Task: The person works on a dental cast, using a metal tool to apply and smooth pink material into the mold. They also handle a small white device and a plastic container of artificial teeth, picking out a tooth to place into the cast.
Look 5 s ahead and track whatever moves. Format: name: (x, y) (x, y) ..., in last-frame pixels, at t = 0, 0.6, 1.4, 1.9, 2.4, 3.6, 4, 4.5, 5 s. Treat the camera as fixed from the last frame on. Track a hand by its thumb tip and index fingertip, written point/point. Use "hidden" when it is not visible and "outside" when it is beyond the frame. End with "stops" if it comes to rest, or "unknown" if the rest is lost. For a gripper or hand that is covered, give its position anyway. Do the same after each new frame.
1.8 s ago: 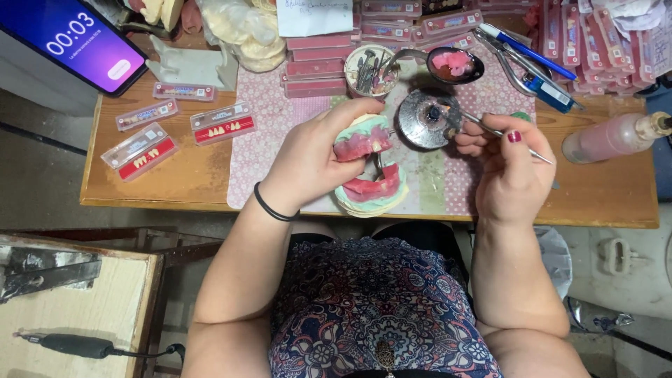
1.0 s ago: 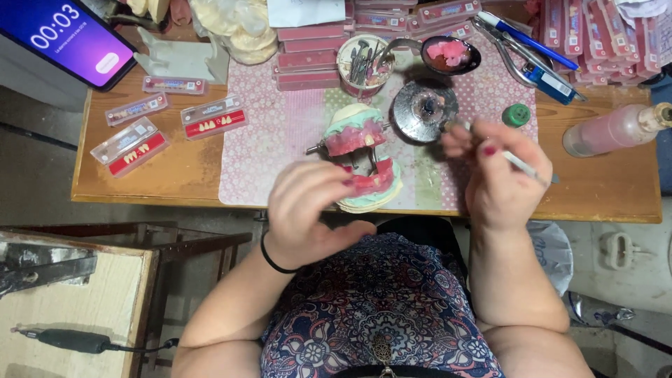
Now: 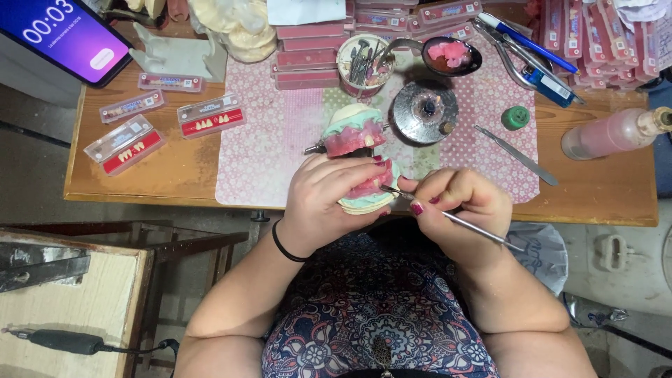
thin metal wax spatula: (454, 218) (458, 212) (455, 210) (435, 227) (412, 230) (437, 177) (434, 185) (431, 174) (448, 167)
right hand: (408, 203)/(437, 213) (416, 199)/(442, 208) (413, 198)/(442, 207) (397, 208)/(424, 221) (387, 213)/(403, 223) (403, 178)/(415, 174) (383, 181)/(414, 176) (385, 178)/(419, 174) (408, 170)/(444, 160)

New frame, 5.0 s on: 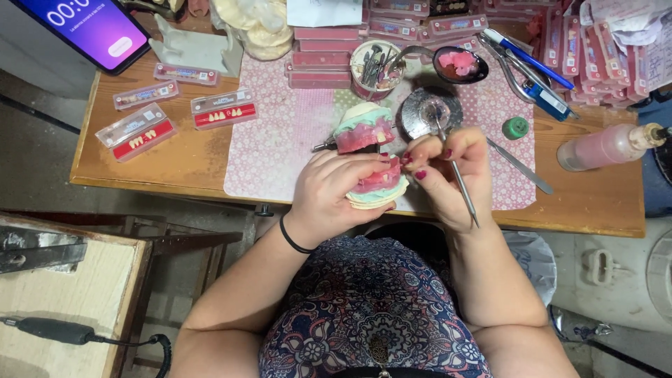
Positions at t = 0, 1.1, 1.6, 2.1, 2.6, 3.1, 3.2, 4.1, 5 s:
thin metal wax spatula: (455, 166) (538, 128) (503, 147) stops
flat metal scalpel: (519, 166) (519, 166) (519, 166) (519, 166) (519, 166) (519, 166) (519, 166) (519, 166) (542, 164)
torch bottle with pink liquid: (607, 147) (607, 147) (607, 147) (618, 145) (433, 207) (424, 209) (424, 210) (634, 151) (632, 150)
left hand: (398, 201)/(385, 167) (385, 201)/(383, 162) (383, 209)/(400, 155) (382, 195)/(389, 153) (378, 203)/(386, 148) (379, 202)/(388, 144) (379, 202)/(388, 144) (385, 194)/(390, 152) (390, 189)/(386, 149)
right hand: (416, 167)/(451, 159) (536, 131)/(529, 119) (480, 149)/(479, 141) (588, 148)/(635, 143) (418, 233)/(440, 183) (408, 234)/(425, 189) (409, 236)/(423, 190) (617, 157)/(656, 143) (551, 174)/(554, 151)

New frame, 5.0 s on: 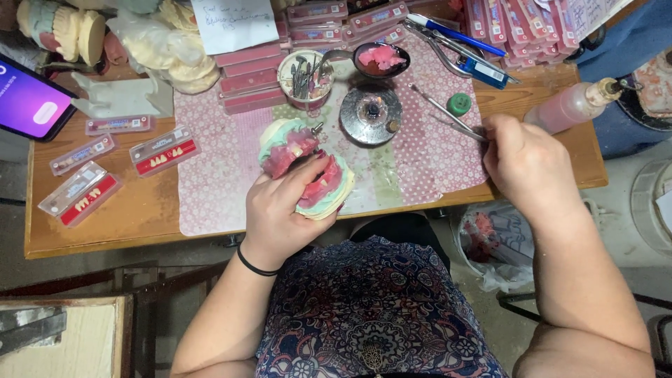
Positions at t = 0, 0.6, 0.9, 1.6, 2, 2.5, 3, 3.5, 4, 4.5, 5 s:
flat metal scalpel: (485, 140) (468, 144) (471, 143) (365, 179) (362, 182) (360, 186) (360, 187) (357, 182) (367, 179) (361, 179) (361, 172)
left hand: (340, 198)/(323, 161) (334, 197)/(324, 160) (333, 198)/(323, 160) (340, 194)/(328, 164) (340, 194)/(329, 166) (341, 194)/(331, 171) (344, 193)/(329, 177) (346, 197)/(329, 178) (346, 196)/(329, 173) (345, 194)/(331, 170) (342, 198)/(331, 166)
right hand: (499, 146)/(494, 124) (488, 166)/(484, 149) (494, 160)/(492, 148) (372, 186)/(375, 188) (353, 193)/(381, 187) (358, 197)/(385, 195) (361, 194)/(385, 205) (365, 183)/(377, 211) (380, 185)/(377, 189) (370, 180)/(383, 185) (368, 176)/(371, 166)

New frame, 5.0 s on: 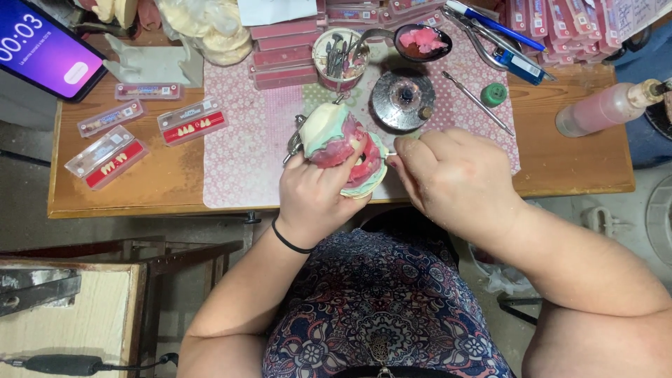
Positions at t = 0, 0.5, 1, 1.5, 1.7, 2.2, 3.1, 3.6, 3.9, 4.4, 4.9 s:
dental cast with pink wax on articulator: (341, 149) (333, 144) (311, 128) (297, 129) (297, 127) (298, 127) (312, 139) (318, 141) (326, 141) (329, 138) (334, 136)
flat metal scalpel: (393, 154) (527, 145) outside outside outside hidden hidden (590, 160) (499, 103) (481, 106) (455, 123)
left hand: (367, 181)/(361, 146) (362, 174)/(353, 135) (338, 178)/(352, 132) (326, 176)/(333, 130) (327, 178)/(332, 128) (326, 176)/(333, 129) (341, 183)/(347, 140) (344, 190)/(341, 148) (343, 188)/(345, 151) (353, 194)/(339, 145) (265, 188)/(249, 167)
right hand: (400, 159)/(404, 148) (508, 150)/(509, 142) outside/(664, 246) (660, 262)/(641, 269) (657, 257)/(645, 263) (650, 241)/(649, 279) (620, 272)/(613, 243) (548, 168)/(545, 162) (506, 114)/(494, 107) (506, 120)/(517, 138) unknown

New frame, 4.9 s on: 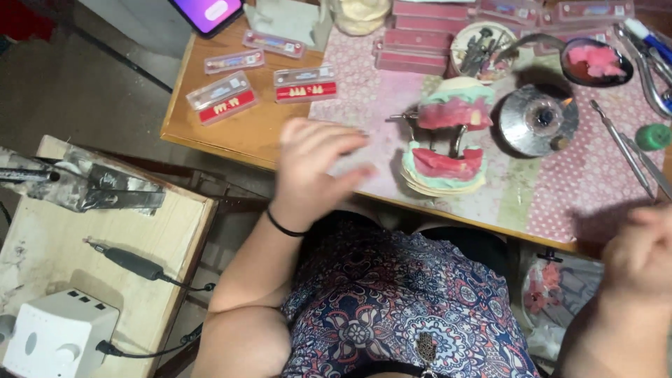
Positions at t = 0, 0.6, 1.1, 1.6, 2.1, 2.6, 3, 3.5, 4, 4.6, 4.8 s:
clear tooth case with red insert: (223, 99) (228, 92) (248, 101) (252, 101) (241, 102) (237, 112) stops
small artificial tooth: hidden hidden hidden (236, 115) (223, 210) (209, 310) hidden hidden hidden (82, 357) (77, 363)
black corded rotary handpiece: (132, 262) (132, 262) (132, 262) (132, 262) (132, 262) (132, 262) (132, 262) (107, 260) (151, 280) (153, 299) (157, 298)
left hand: (375, 168)/(365, 143) (212, 119)/(209, 106) (237, 125)/(231, 114) (236, 118)/(235, 112) (224, 144)/(216, 144) (198, 310)/(189, 310) (121, 358)/(118, 361) (99, 335)/(102, 321) (93, 325)/(89, 319) (80, 352)/(74, 357) (72, 359)/(70, 362)

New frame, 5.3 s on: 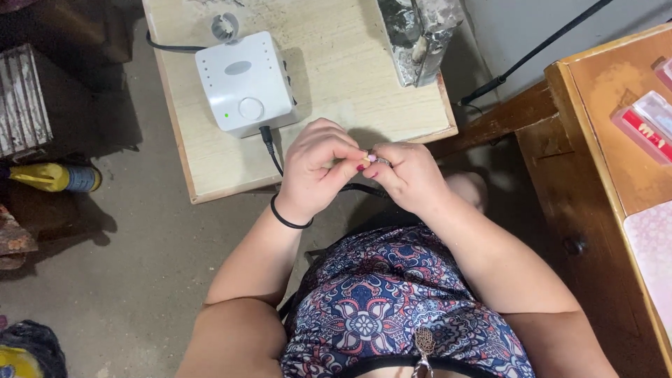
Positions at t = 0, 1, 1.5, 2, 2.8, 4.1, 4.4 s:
black corded rotary handpiece: (385, 163) (390, 166) (390, 166) (390, 169) (408, 164) (332, 84) (329, 81)
left hand: (368, 156)/(365, 158) (371, 159)/(367, 159) (374, 162)/(369, 163) (373, 163)/(366, 172) (374, 158)/(373, 159) (278, 121)/(288, 118) (322, 140)/(323, 134)
right hand: (360, 165)/(376, 170) (362, 166)/(382, 166) (365, 166)/(378, 172) (366, 171)/(385, 174) (376, 164)/(378, 165) (324, 91)/(328, 70) (318, 116)/(318, 91)

